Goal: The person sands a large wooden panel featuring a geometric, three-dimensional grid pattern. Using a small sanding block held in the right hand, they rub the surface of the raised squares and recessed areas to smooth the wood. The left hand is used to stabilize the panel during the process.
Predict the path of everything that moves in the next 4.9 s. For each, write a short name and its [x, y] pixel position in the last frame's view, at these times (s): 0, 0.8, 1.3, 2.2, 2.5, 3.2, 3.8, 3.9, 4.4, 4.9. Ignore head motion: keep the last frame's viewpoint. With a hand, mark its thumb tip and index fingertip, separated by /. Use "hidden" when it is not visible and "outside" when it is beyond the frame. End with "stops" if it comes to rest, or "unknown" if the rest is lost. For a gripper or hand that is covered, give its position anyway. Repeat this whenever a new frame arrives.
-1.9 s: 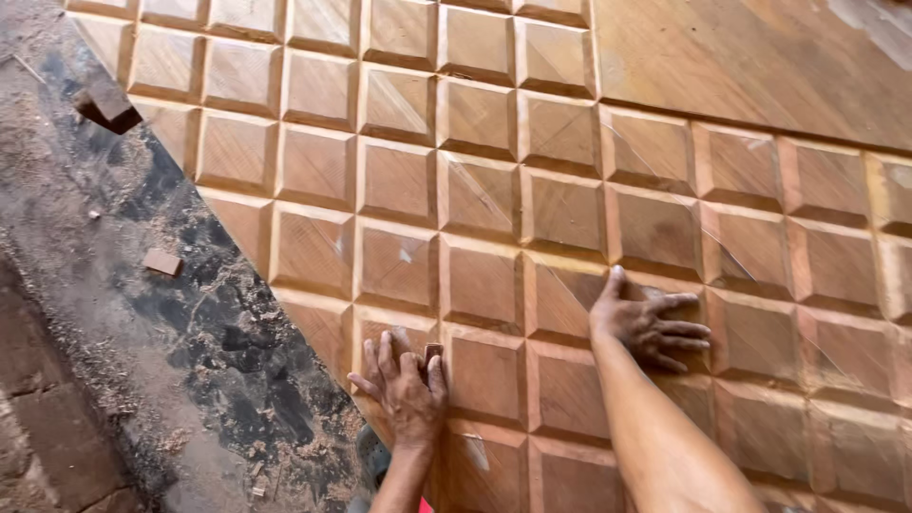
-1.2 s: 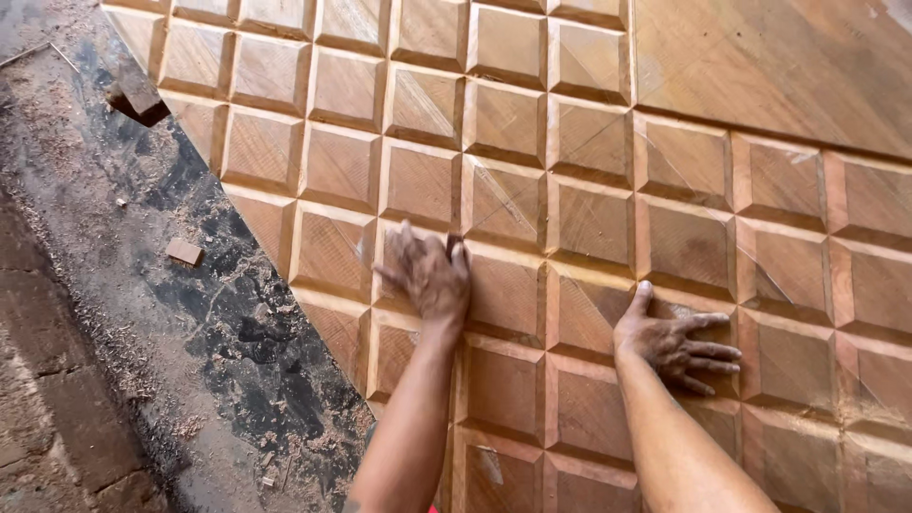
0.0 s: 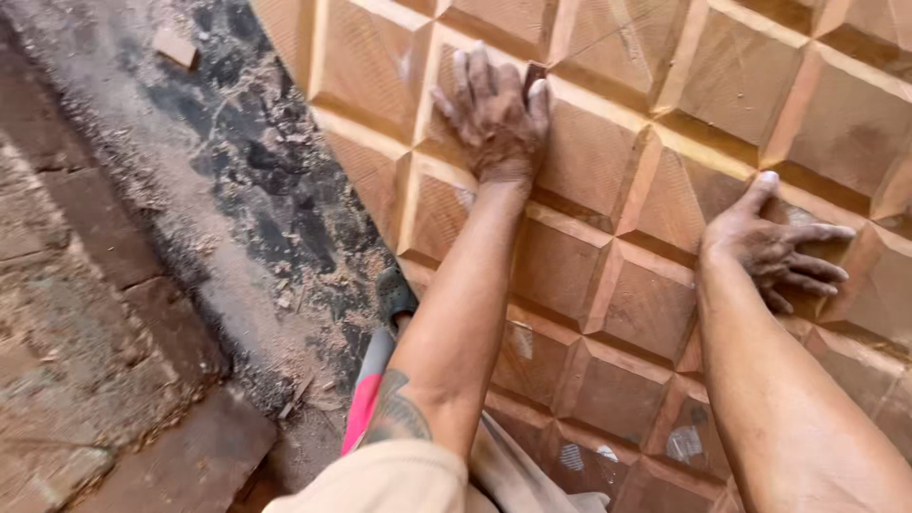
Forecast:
small brown sanding block: [534, 78] [482, 236] [491, 190] [490, 204] [491, 191] [489, 204] [489, 228] [495, 244] [495, 182] [496, 180]
left hand: [537, 80]/[509, 79] [486, 238]/[466, 239] [492, 203]/[472, 206] [491, 212]/[483, 211] [493, 201]/[481, 205] [497, 208]/[461, 216] [499, 235]/[448, 198] [503, 253]/[454, 219] [503, 192]/[458, 155] [502, 182]/[454, 142]
right hand: [770, 170]/[863, 237] [707, 235]/[814, 286] [704, 245]/[803, 298] [700, 239]/[796, 289] [699, 244]/[794, 295] stops

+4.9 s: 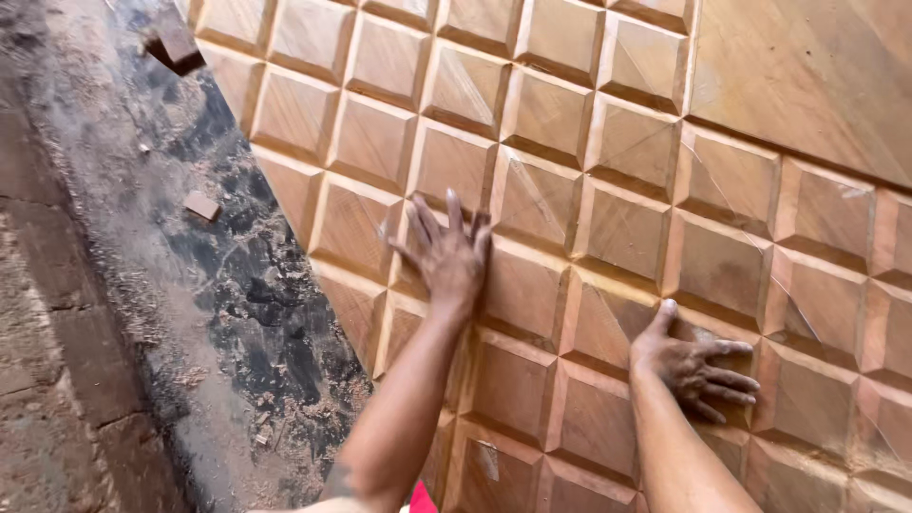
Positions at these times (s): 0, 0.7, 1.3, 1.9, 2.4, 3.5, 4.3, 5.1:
small brown sanding block: [480, 221] [486, 219] [479, 271] [489, 225] [481, 262] [477, 262] [486, 267] [483, 305]
left hand: [485, 223]/[444, 186] [489, 226]/[459, 191] [483, 263]/[459, 226] [490, 230]/[462, 194] [488, 259]/[464, 224] [485, 266]/[458, 231] [489, 269]/[470, 232] [486, 315]/[466, 276]
right hand: [667, 292]/[757, 347] [666, 293]/[754, 345] [670, 287]/[760, 337] [670, 293]/[759, 345] [673, 284]/[763, 335] [674, 291]/[767, 343] [674, 307]/[767, 359] [679, 302]/[775, 353]

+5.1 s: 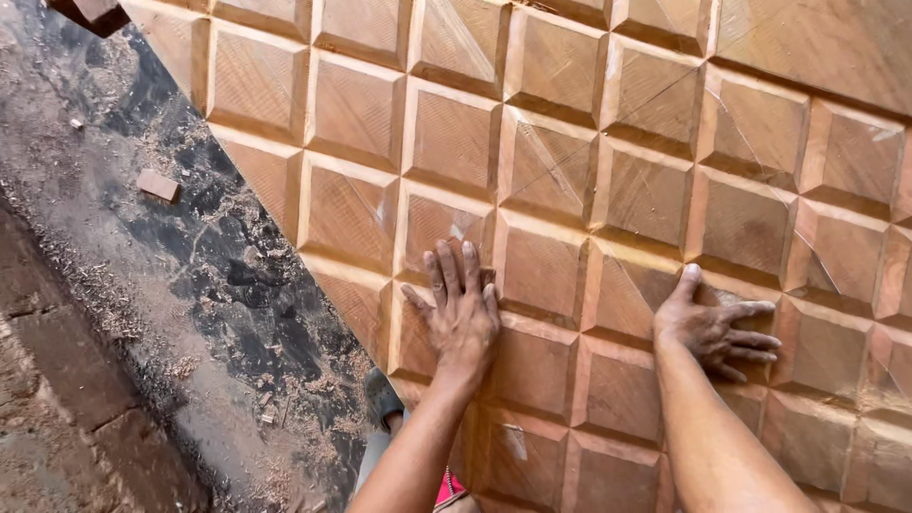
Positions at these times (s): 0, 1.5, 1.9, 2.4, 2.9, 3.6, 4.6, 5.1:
small brown sanding block: [486, 279] [495, 125] [494, 117] [493, 125] [487, 166] [486, 152] [493, 123] [489, 172]
left hand: [490, 290]/[465, 249] [326, 106]/[251, 97] stops
right hand: [690, 264]/[783, 311] [414, 210]/[472, 130] [423, 209]/[473, 130] [416, 211]/[469, 128] [398, 247]/[460, 158] [398, 246]/[458, 148] [396, 211]/[456, 126] [387, 263]/[449, 164]

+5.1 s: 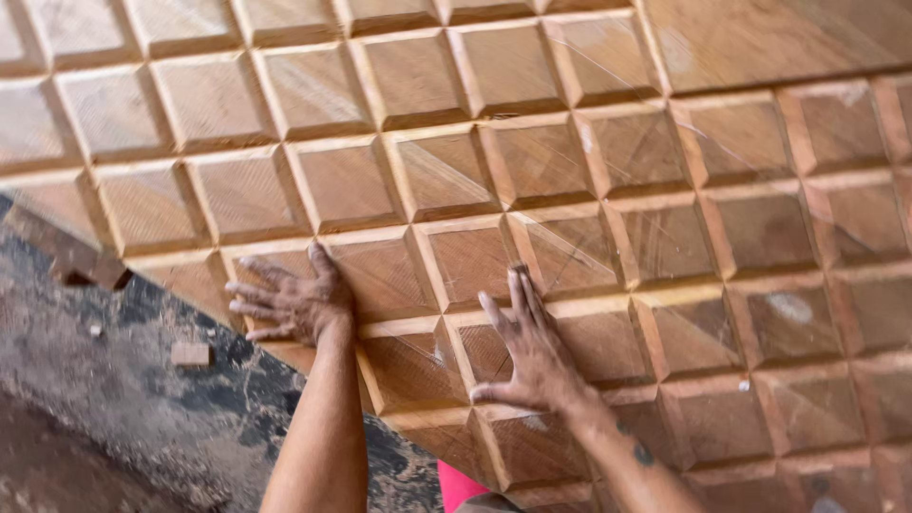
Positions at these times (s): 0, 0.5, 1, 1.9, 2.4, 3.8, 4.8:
small brown sanding block: [519, 274] [513, 240] [506, 226] [515, 231] [496, 198] [495, 169] [477, 121]
right hand: [464, 388]/[482, 282] [458, 354]/[480, 258] [451, 323]/[486, 230] [444, 350]/[480, 241] [443, 318]/[469, 210] [431, 274]/[457, 167] [432, 251]/[449, 148]

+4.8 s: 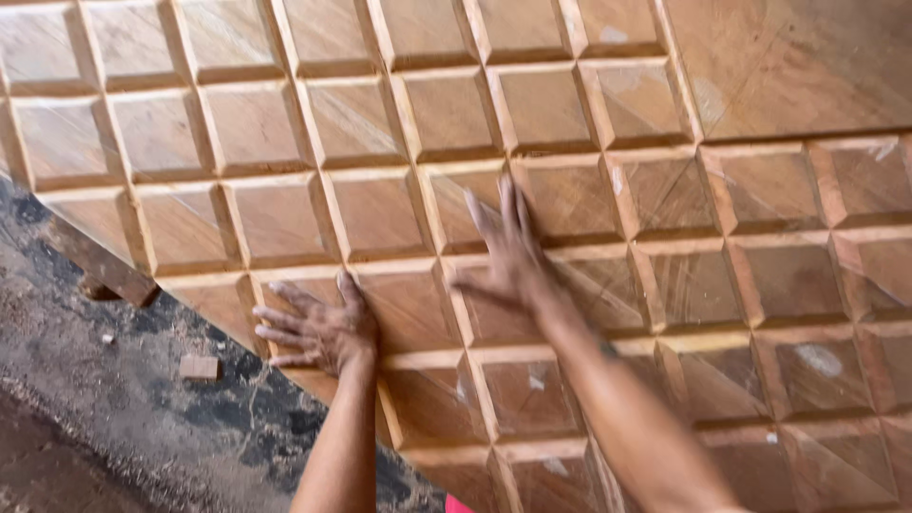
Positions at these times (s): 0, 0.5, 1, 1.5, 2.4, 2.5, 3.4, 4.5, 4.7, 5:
small brown sanding block: [507, 181] [522, 225] [511, 173] [514, 197] [529, 225] [518, 180] [518, 195] [519, 173] [539, 255] [535, 244]
right hand: [455, 300]/[478, 202] [448, 326]/[478, 220] [445, 278]/[472, 182] [457, 319]/[482, 211] [457, 327]/[491, 222] [443, 273]/[485, 172] [453, 309]/[487, 199] [459, 294]/[482, 191] [464, 371]/[500, 259] [468, 347]/[497, 238]

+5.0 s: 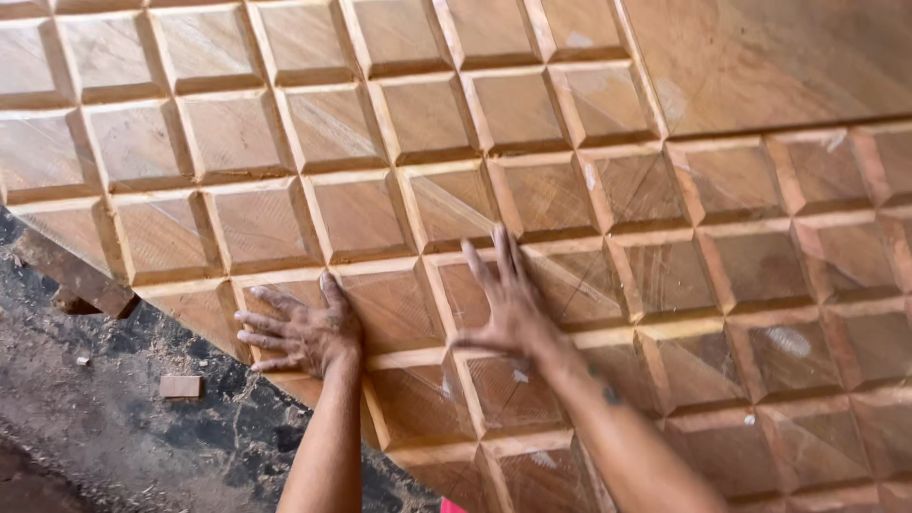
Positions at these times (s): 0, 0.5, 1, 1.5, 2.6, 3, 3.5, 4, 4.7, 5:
small brown sanding block: [503, 234] [492, 197] [479, 148] [507, 241] [544, 346] [577, 472] [594, 502] [579, 444] [581, 490] outside
left hand: [326, 269]/[249, 286] [328, 268]/[251, 287] [328, 265]/[251, 285] [327, 265]/[253, 283] [332, 274]/[259, 289] [328, 276]/[254, 296] [324, 282]/[255, 301] [321, 290]/[258, 308] [341, 300]/[286, 291] [345, 304]/[296, 291]
right hand: [443, 338]/[467, 230] [430, 312]/[455, 200] [422, 257]/[442, 152] [451, 358]/[478, 253] [475, 459]/[504, 356] [565, 507]/[574, 465] outside/[602, 507] [575, 449]/[592, 473] [573, 469]/[580, 488] [579, 489]/outside

